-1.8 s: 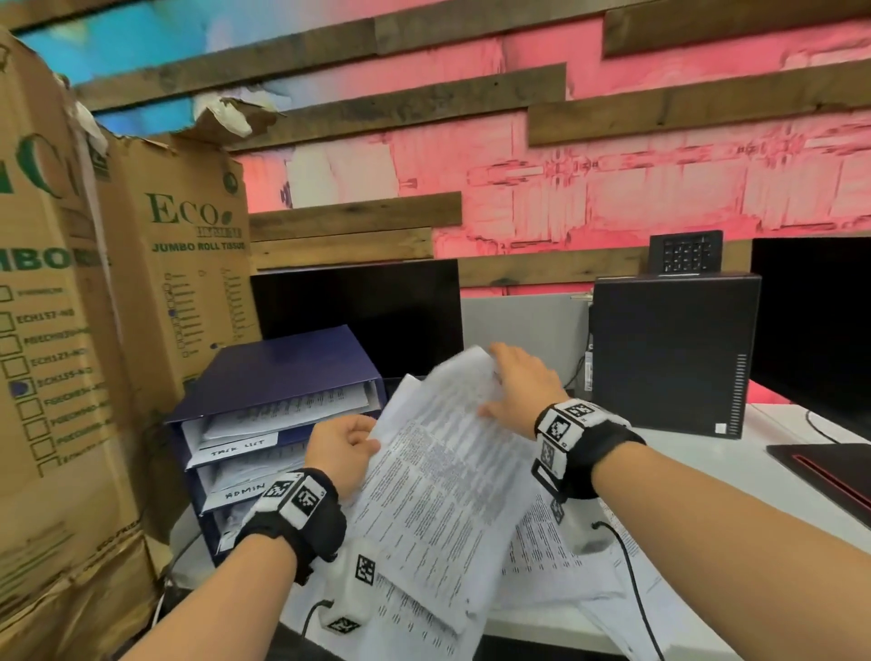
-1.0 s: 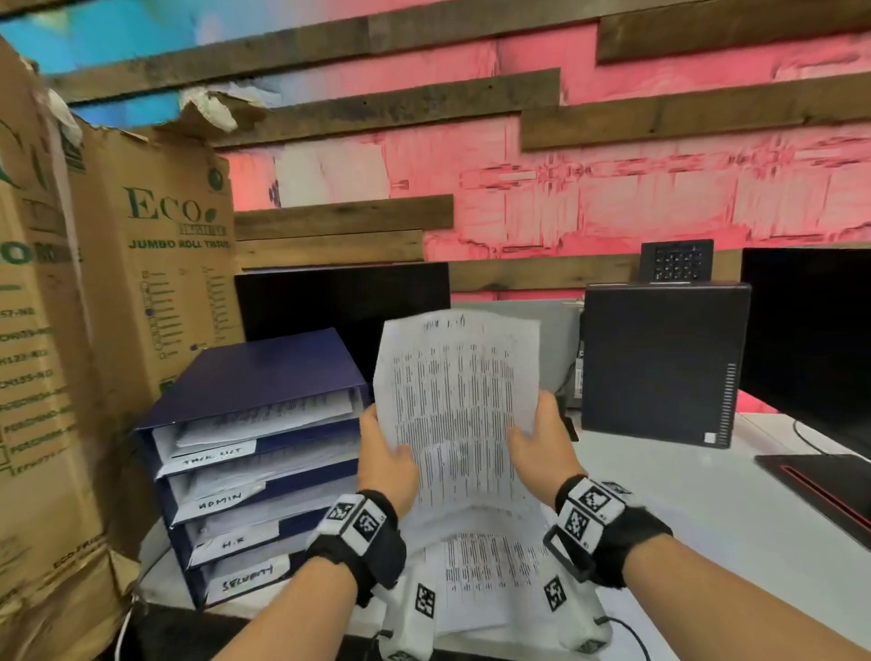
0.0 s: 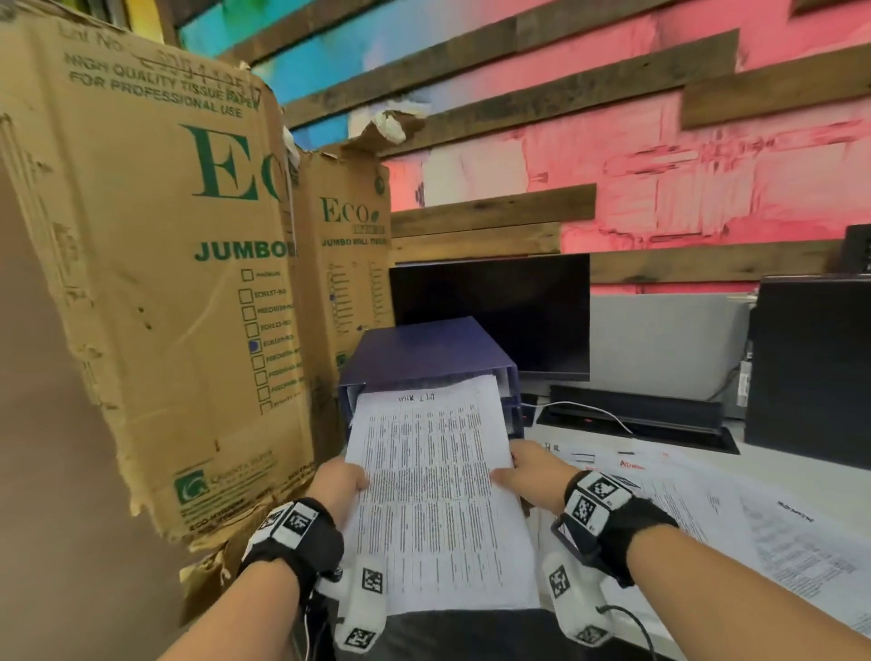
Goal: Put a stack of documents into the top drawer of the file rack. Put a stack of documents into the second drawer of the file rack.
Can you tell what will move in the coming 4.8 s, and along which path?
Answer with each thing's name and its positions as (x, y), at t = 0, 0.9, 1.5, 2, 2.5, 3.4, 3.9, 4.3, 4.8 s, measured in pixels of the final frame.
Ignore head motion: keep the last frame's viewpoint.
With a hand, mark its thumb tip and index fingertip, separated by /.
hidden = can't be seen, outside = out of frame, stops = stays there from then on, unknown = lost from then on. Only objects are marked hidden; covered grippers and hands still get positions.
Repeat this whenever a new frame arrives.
stack of printed task list documents: (433, 488) (432, 399) (426, 390) stops
stack of documents marked Admin: (721, 524) (721, 524) (721, 524) (721, 524) (721, 524) (688, 469) (685, 476) (690, 481) (703, 487)
left hand: (357, 488)/(363, 480) (372, 394)/(374, 402) (387, 415)/(394, 403) (409, 410)/(422, 410) (510, 456)/(523, 460) (586, 503)/(585, 495) (581, 520)/(585, 511) (583, 520)/(596, 497) (623, 520)/(611, 500)
right hand: (488, 470)/(476, 461) (494, 411)/(501, 400) (476, 389)/(484, 378) (513, 413)/(508, 390) (637, 488)/(629, 498) (701, 534)/(707, 514) (699, 527)/(729, 483) (708, 532)/(739, 494) (752, 543)/(763, 537)

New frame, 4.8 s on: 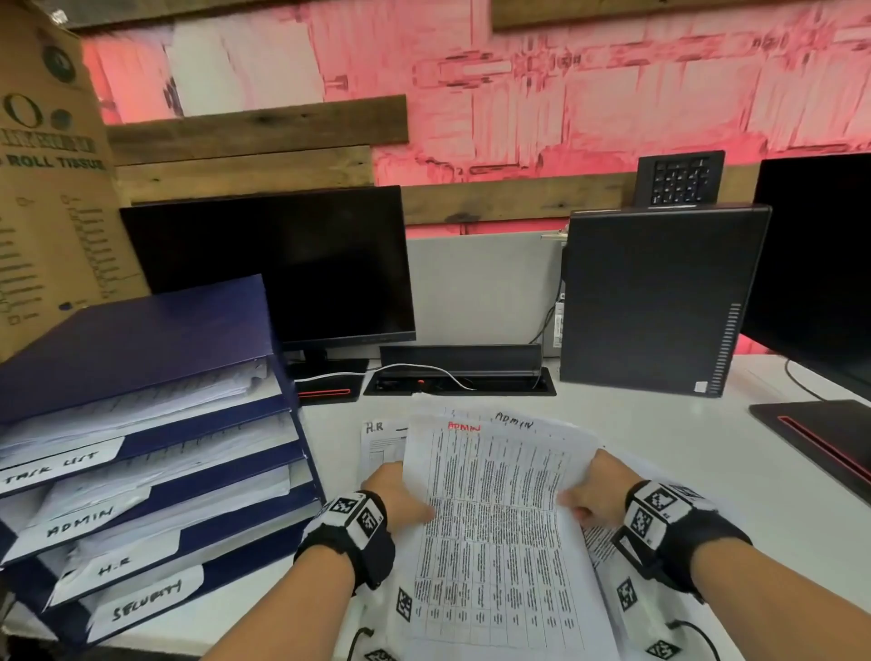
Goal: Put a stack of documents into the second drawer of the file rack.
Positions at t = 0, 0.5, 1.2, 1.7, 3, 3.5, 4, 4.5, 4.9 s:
stack of documents marked Admin: (497, 525) (496, 524) (432, 423) (400, 435) (164, 508) (157, 469) (172, 461) (147, 469) (147, 469)
left hand: (439, 515)/(430, 487) (429, 499)/(427, 480) (369, 391)/(348, 365) (329, 502)/(339, 480) (66, 531)/(70, 527) (71, 523)/(71, 498) (62, 520)/(86, 521) (178, 554)/(182, 563) (364, 536)/(360, 544)
right hand: (564, 503)/(573, 495) (556, 505)/(557, 493) (501, 392)/(497, 357) (488, 453)/(472, 435) (252, 550)/(255, 533) (246, 465)/(272, 428) (242, 469)/(241, 439) (354, 496)/(347, 465) (502, 529)/(501, 528)

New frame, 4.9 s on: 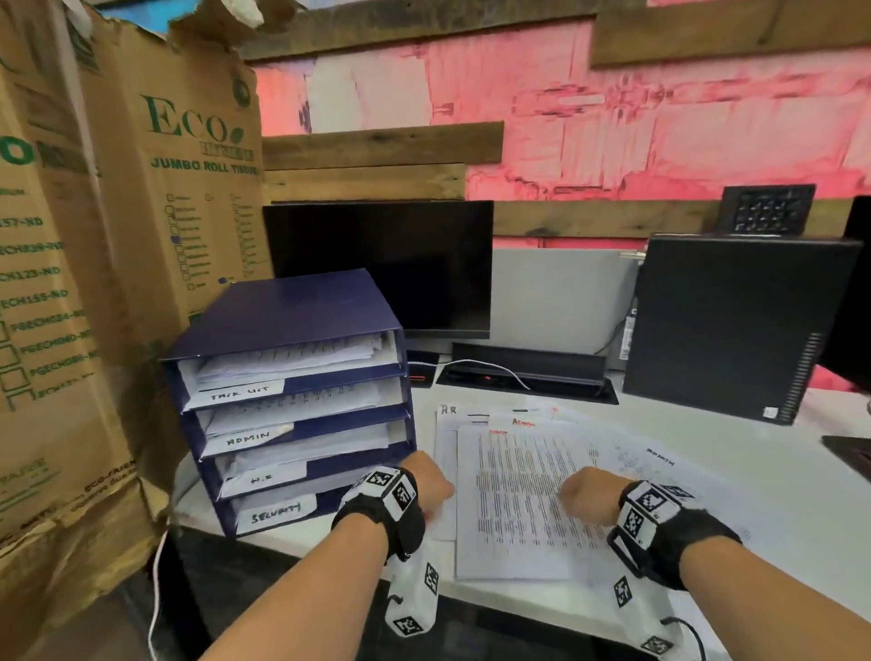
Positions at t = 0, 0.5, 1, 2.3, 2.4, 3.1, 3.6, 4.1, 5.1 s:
stack of documents marked Admin in red: (520, 491) (551, 469) (567, 470) (613, 481) (613, 495) (621, 515) (552, 436) (432, 526) (269, 500)
form sheets marked H.R: (448, 457) (448, 457) (448, 457) (448, 457) (448, 457) (555, 387) (497, 318) (310, 397) outside
left hand: (450, 488)/(444, 496) (488, 482)/(487, 475) (520, 469)/(504, 469) (493, 476)/(458, 458) (499, 481)/(456, 457) (475, 417)/(476, 411) (429, 384)/(430, 371) (310, 436)/(309, 427) (119, 561)/(165, 542)
right hand: (569, 501)/(566, 503) (586, 496)/(587, 473) (620, 493)/(624, 497) (680, 483)/(679, 486) (678, 484)/(674, 488) (679, 502)/(663, 494) (610, 429)/(599, 414) (491, 452)/(485, 428) (386, 435)/(385, 432)

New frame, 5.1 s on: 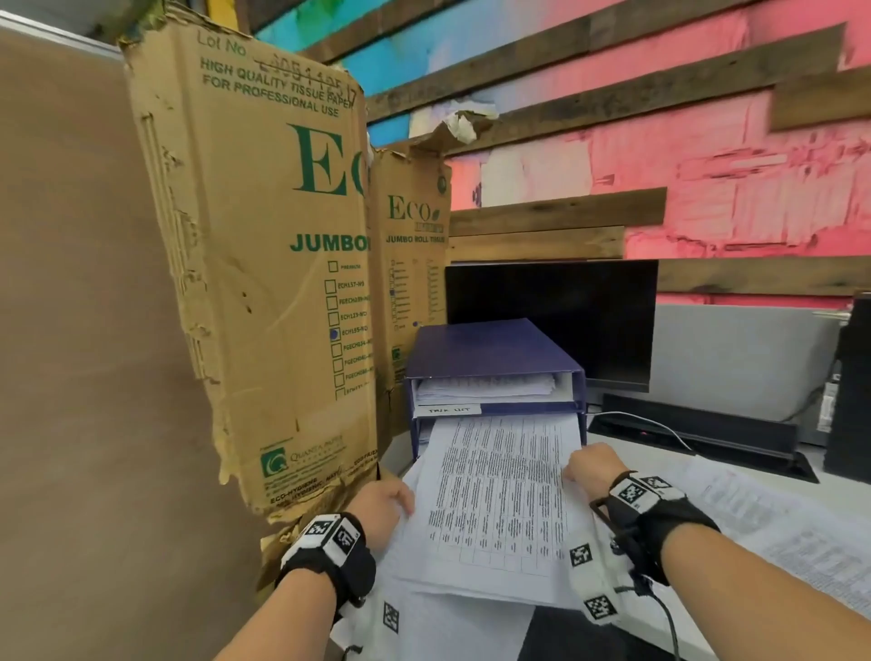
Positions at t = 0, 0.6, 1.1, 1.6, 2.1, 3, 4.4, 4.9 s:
stack of documents marked Admin in red: (493, 491) (491, 477) (486, 442) (488, 432) (472, 428) (493, 429) stops
form sheets marked H.R: (456, 620) (483, 599) (482, 551) (483, 553) (468, 554) (494, 555) (494, 535) (502, 497)
left hand: (379, 517)/(414, 508) (427, 489)/(426, 479) (409, 483)/(416, 479) (419, 487)/(421, 481) (407, 506)/(416, 507) (418, 507)/(429, 515) (426, 498)/(421, 493) (450, 499)/(445, 507)
right hand: (569, 462)/(564, 462) (545, 490)/(543, 490) (545, 436)/(540, 444) (533, 444)/(541, 447) (518, 443)/(520, 433) (575, 514)/(568, 506) (540, 550)/(538, 555) (558, 487)/(556, 494)

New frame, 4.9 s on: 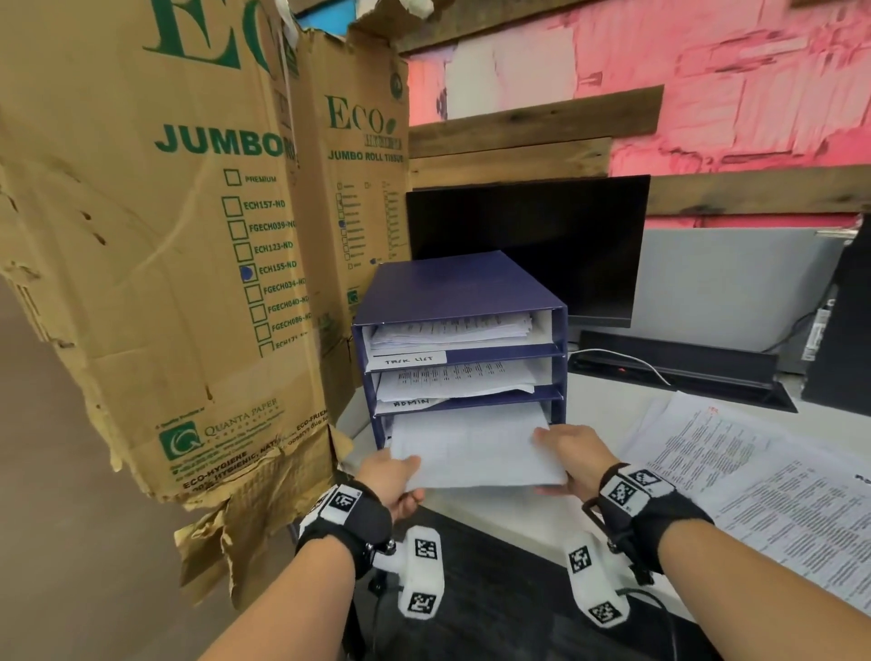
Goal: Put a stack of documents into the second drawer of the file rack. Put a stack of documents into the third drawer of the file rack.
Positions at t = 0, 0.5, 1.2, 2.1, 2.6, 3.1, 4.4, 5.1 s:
form sheets marked H.R: (474, 447) (464, 421) (463, 420) (424, 419) stops
stack of documents marked Admin in black: (776, 504) (776, 504) (776, 504) (864, 532) (862, 530) (853, 536) (848, 548) (830, 518)
left hand: (414, 458)/(410, 465) (416, 443)/(420, 434) (437, 452)/(444, 433) (661, 494)/(634, 473) (680, 490)/(633, 465) (748, 492)/(684, 479) (763, 512)/(709, 469) (700, 466)/(702, 445)
right hand: (534, 438)/(532, 445) (527, 430)/(529, 410) (551, 463)/(526, 424) outside/(818, 555) outside/(840, 566) outside outside outside

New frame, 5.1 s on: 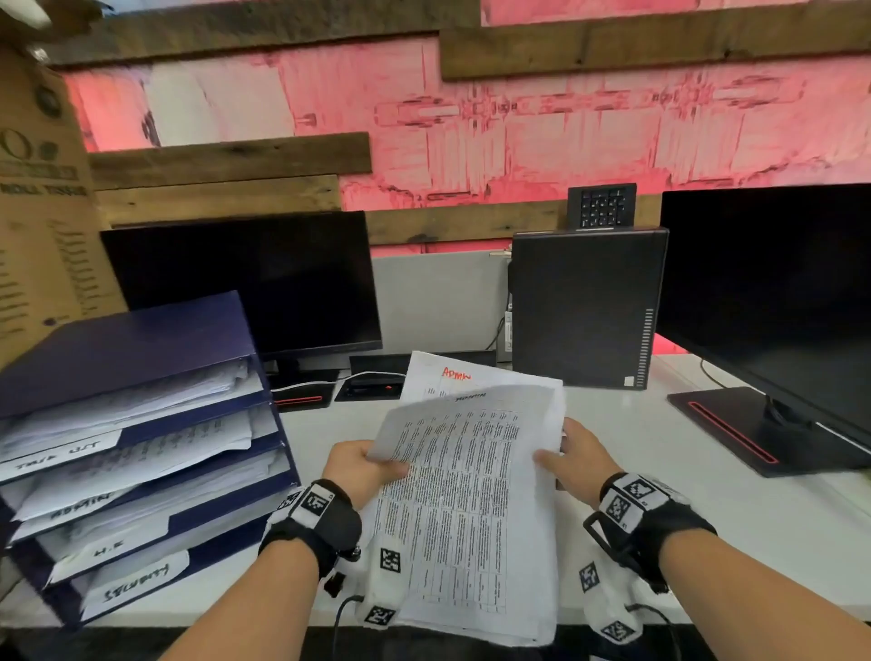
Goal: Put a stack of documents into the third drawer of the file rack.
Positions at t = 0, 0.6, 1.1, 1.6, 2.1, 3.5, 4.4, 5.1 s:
stack of documents marked Admin in black: (465, 497) (385, 434) (354, 461) (215, 569) (130, 589) (124, 472) (132, 465) (132, 461)
left hand: (405, 475)/(404, 455) (337, 423)/(293, 394) (315, 501)/(313, 486) (161, 615)/(167, 575) (39, 616)/(47, 587) (52, 536)/(46, 540) (60, 514)/(83, 502) (62, 505)/(90, 499)
right hand: (537, 453)/(537, 428) (461, 387)/(447, 357) (441, 461)/(427, 444) (309, 528)/(296, 508) (249, 548)/(245, 545) (209, 454)/(238, 427) (192, 457)/(225, 424) (202, 439)/(213, 439)

